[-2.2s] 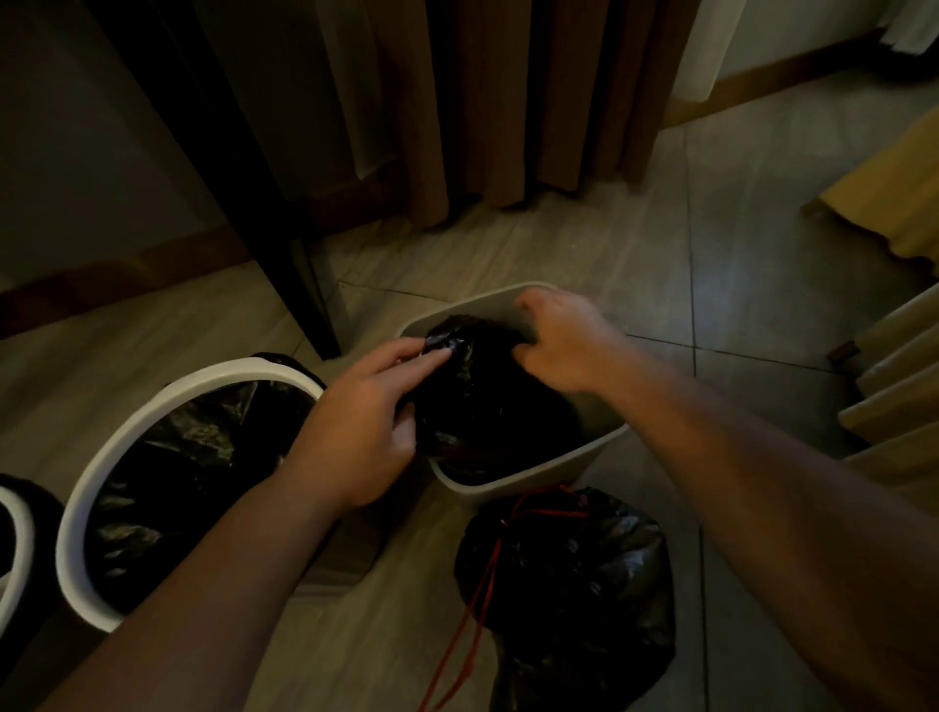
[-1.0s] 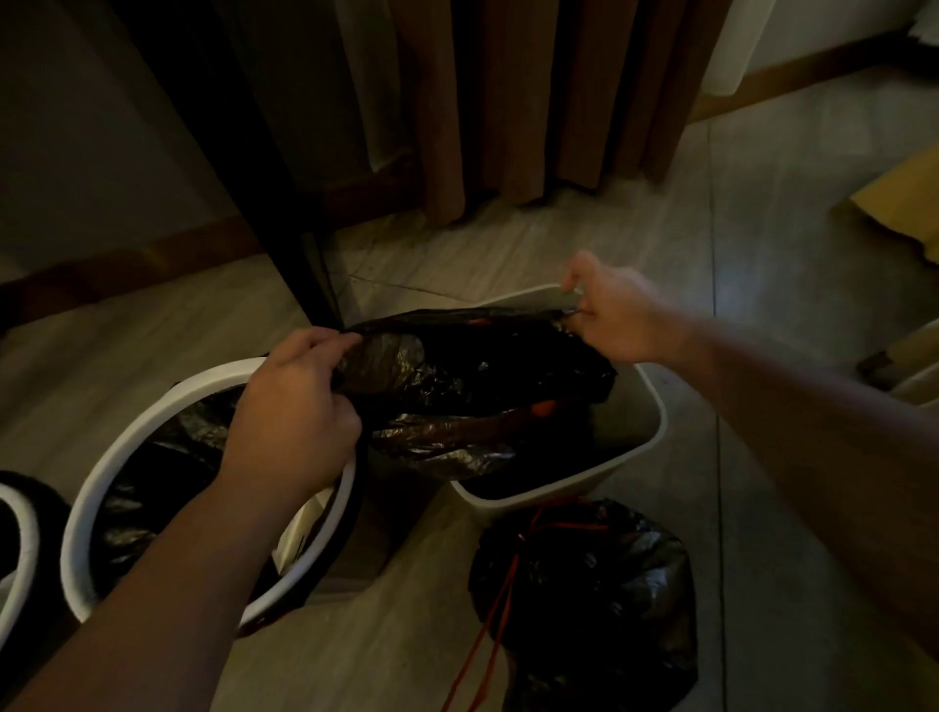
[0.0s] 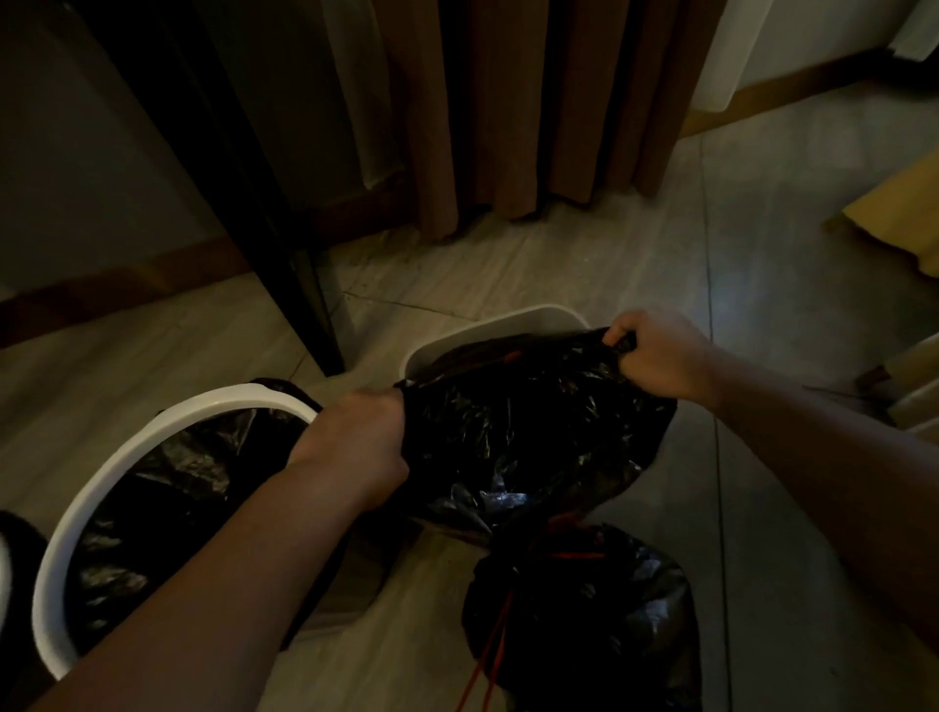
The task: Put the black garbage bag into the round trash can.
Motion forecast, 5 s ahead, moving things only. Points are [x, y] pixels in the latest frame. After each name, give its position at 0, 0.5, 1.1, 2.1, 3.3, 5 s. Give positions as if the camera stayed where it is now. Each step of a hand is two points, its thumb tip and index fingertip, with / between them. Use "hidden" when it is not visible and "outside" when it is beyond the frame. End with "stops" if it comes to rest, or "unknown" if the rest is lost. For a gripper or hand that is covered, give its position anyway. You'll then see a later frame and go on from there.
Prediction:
black garbage bag liner: [528, 429] [520, 409] [519, 407] [513, 422] [526, 432] [528, 433]
left hand: [391, 449]/[399, 416] [399, 376]/[401, 356] [423, 421]/[406, 368] [467, 539]/[464, 544] [505, 559]/[479, 548] [421, 459]/[416, 439]
right hand: [622, 359]/[602, 344] [577, 302]/[563, 304] [596, 335]/[591, 353] [635, 390]/[658, 437] [662, 451]/[657, 452] [628, 405]/[613, 404]

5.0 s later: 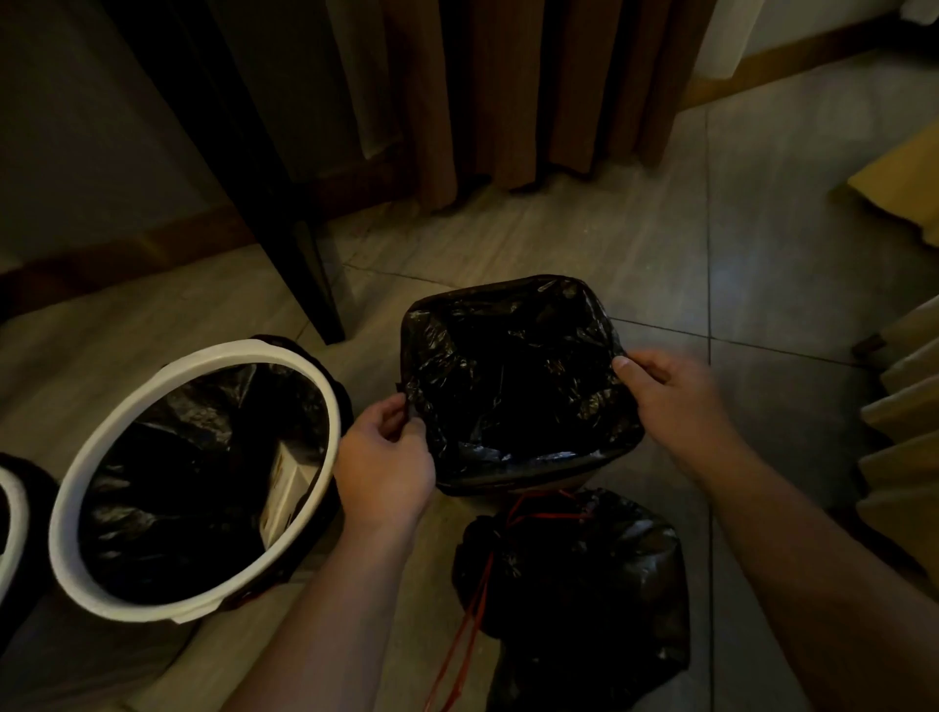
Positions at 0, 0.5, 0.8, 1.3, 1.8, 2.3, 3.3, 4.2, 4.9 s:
black garbage bag liner: [518, 382] [517, 365] [494, 357] [511, 378] [518, 374] [492, 369] [447, 341] stops
white trash can rim ring: [195, 480] [195, 480] [195, 480] [195, 480] [195, 480] [195, 480] [204, 477] [35, 440] [89, 243]
left hand: [416, 410]/[411, 391] [423, 403]/[424, 394] [428, 406]/[427, 399] [427, 408]/[424, 411] [435, 418]/[434, 450] [433, 406]/[434, 434] [42, 628]/[48, 630] [124, 583]/[140, 603] [135, 600]/[108, 609]
right hand: [618, 359]/[604, 360] [476, 424]/[475, 409] unknown

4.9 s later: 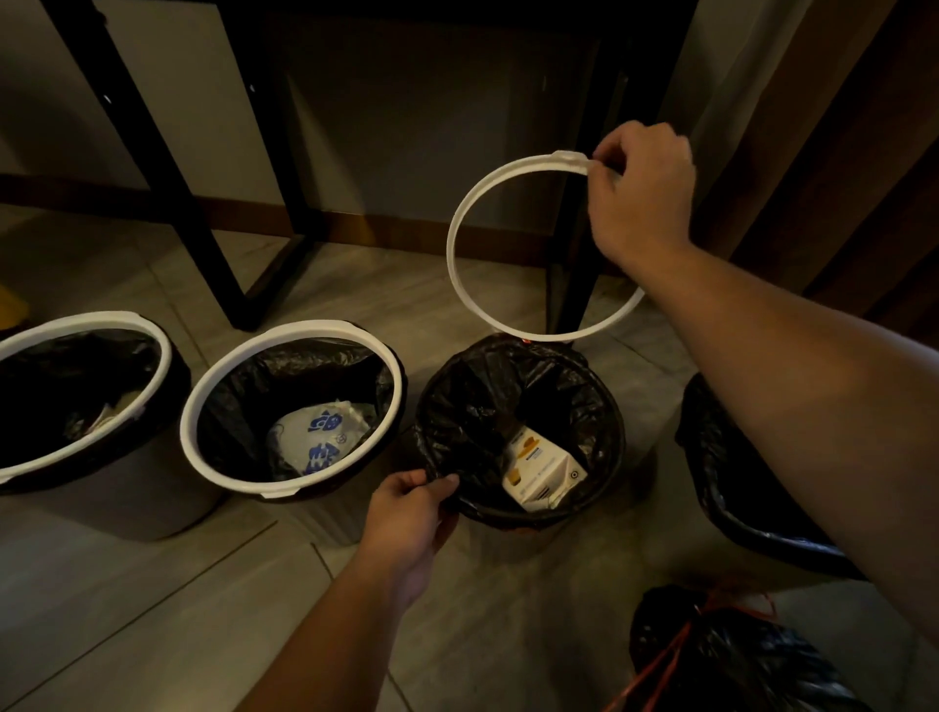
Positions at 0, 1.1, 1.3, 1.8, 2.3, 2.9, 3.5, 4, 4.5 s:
filled black garbage bag with red drawstring: [521, 432] [530, 430] [539, 435] [522, 436] [517, 442] [515, 421] [545, 407] [551, 415] [542, 424]
left hand: [454, 484]/[439, 479] [471, 431]/[479, 420] [469, 445]/[485, 432] [497, 498]/[460, 512] [532, 549]/[529, 548] [546, 510]/[547, 503] [471, 364]/[524, 381] [477, 206]/[545, 279] [490, 150]/[543, 263]
right hand: [599, 163]/[601, 155] [577, 347]/[581, 358] [581, 353]/[585, 364] [525, 362]/[556, 350] [525, 354]/[531, 344] [534, 309]/[532, 322] [557, 264]/[552, 276] [562, 285]/[532, 289] [483, 339]/[487, 305]

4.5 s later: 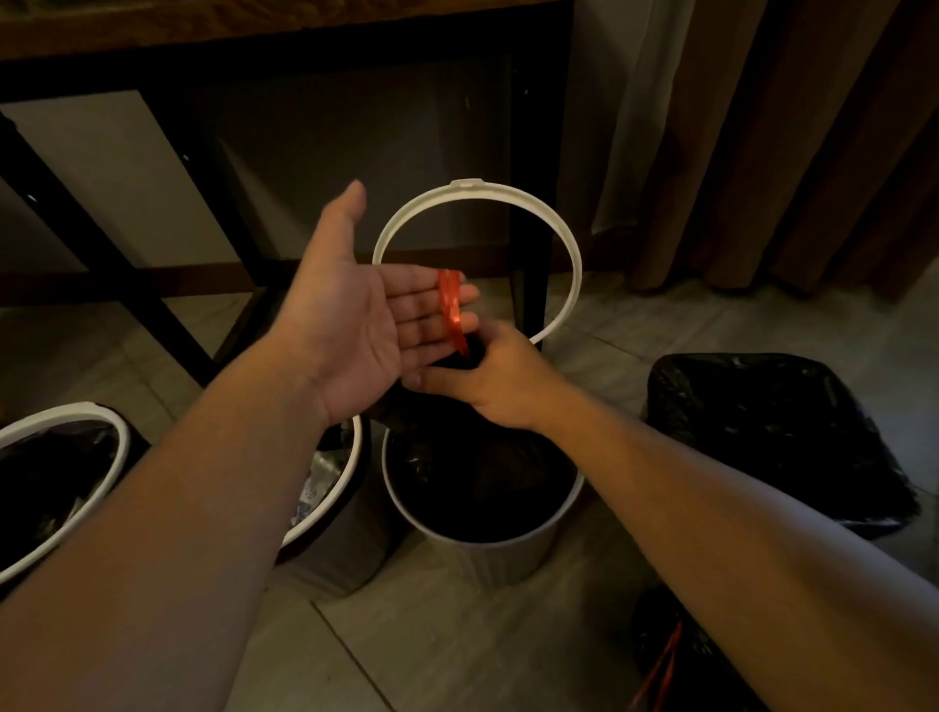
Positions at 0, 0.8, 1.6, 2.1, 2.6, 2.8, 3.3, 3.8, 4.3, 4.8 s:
filled black garbage bag with red drawstring: [477, 455] [469, 452] [462, 457] [455, 449] [468, 467] [467, 470] [469, 473] [473, 473] [465, 473] [463, 475]
left hand: [367, 198]/[456, 292] [337, 147]/[446, 229] [279, 105]/[370, 197] [287, 115]/[368, 195] [415, 222]/[436, 233] [425, 223]/[449, 241] [408, 228]/[434, 234] [445, 280]/[460, 249] [448, 265]/[466, 321] [445, 283]/[463, 322]
right hand: [409, 377]/[411, 342] [418, 399]/[437, 323] [416, 401]/[435, 382] [452, 424]/[450, 414] [448, 322]/[444, 285] [446, 324]/[442, 295] [480, 277]/[468, 280] [526, 224]/[514, 215] [474, 307]/[458, 270] [461, 313]/[468, 306]

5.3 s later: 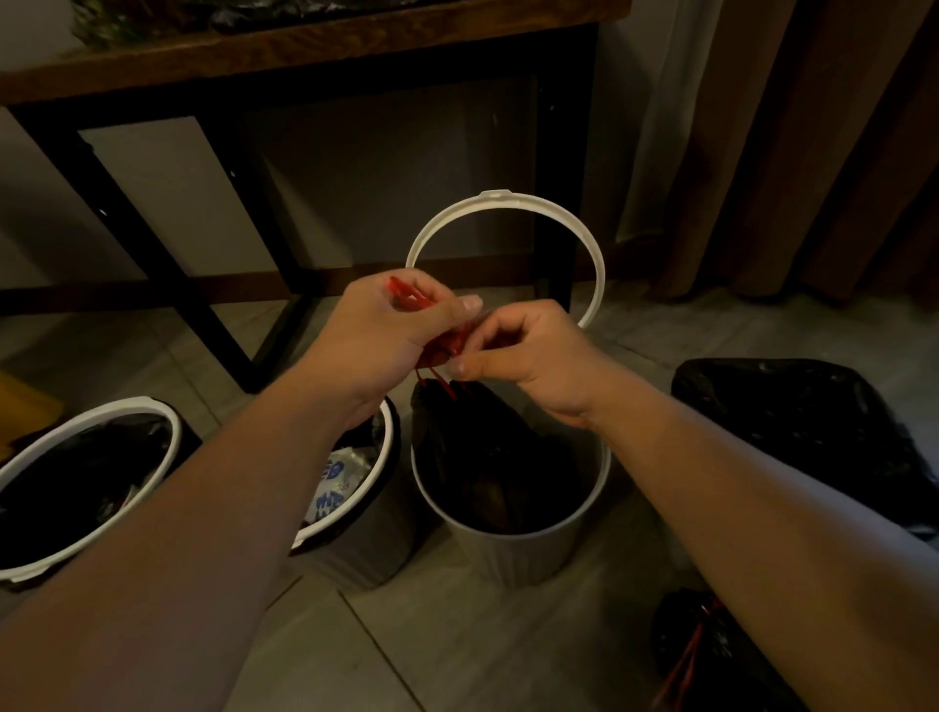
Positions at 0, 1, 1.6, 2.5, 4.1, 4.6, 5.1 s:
filled black garbage bag with red drawstring: [491, 462] [495, 461] [499, 463] [500, 461] [473, 433] hidden hidden
left hand: [474, 305]/[466, 310] [440, 325]/[429, 350] [386, 437]/[379, 472] [355, 346]/[374, 371] [446, 505]/[440, 491] unknown
right hand: [457, 369]/[466, 359] [497, 295]/[488, 280] [574, 349]/[568, 332] [536, 290]/[536, 276] [516, 154]/[492, 148] unknown

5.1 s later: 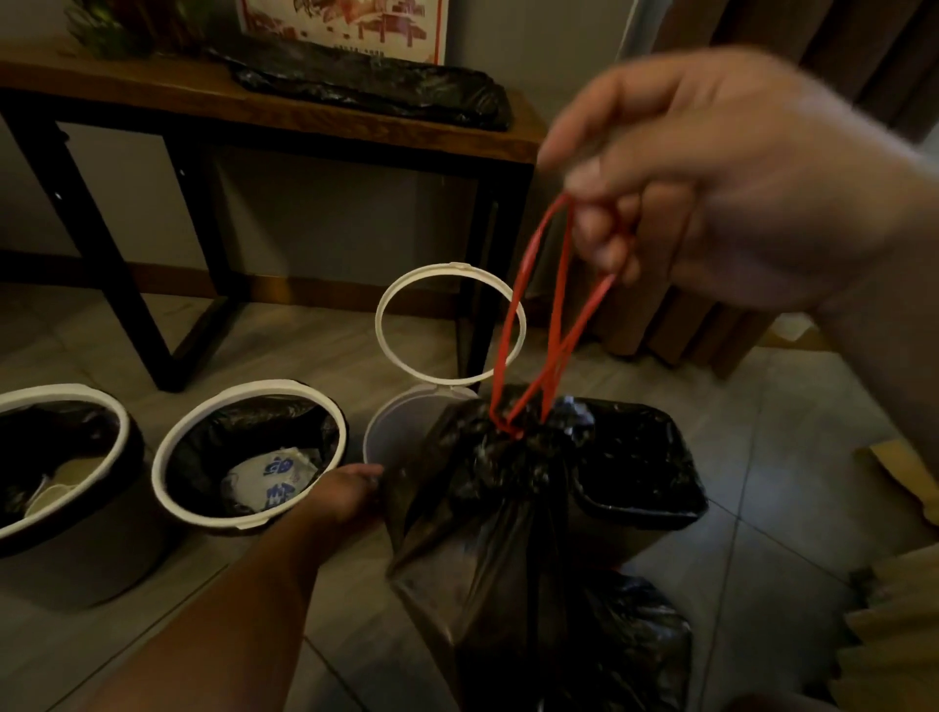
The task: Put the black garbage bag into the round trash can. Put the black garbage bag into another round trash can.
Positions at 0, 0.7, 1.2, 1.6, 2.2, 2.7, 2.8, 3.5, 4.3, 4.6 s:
filled black garbage bag with red drawstring: hidden [453, 602] [443, 601] hidden hidden hidden hidden hidden [514, 447] [514, 447]
folded black garbage bag: [367, 85] [367, 85] [367, 85] [367, 85] [376, 73] [371, 84] [371, 87] [409, 72] [428, 289] [425, 380]

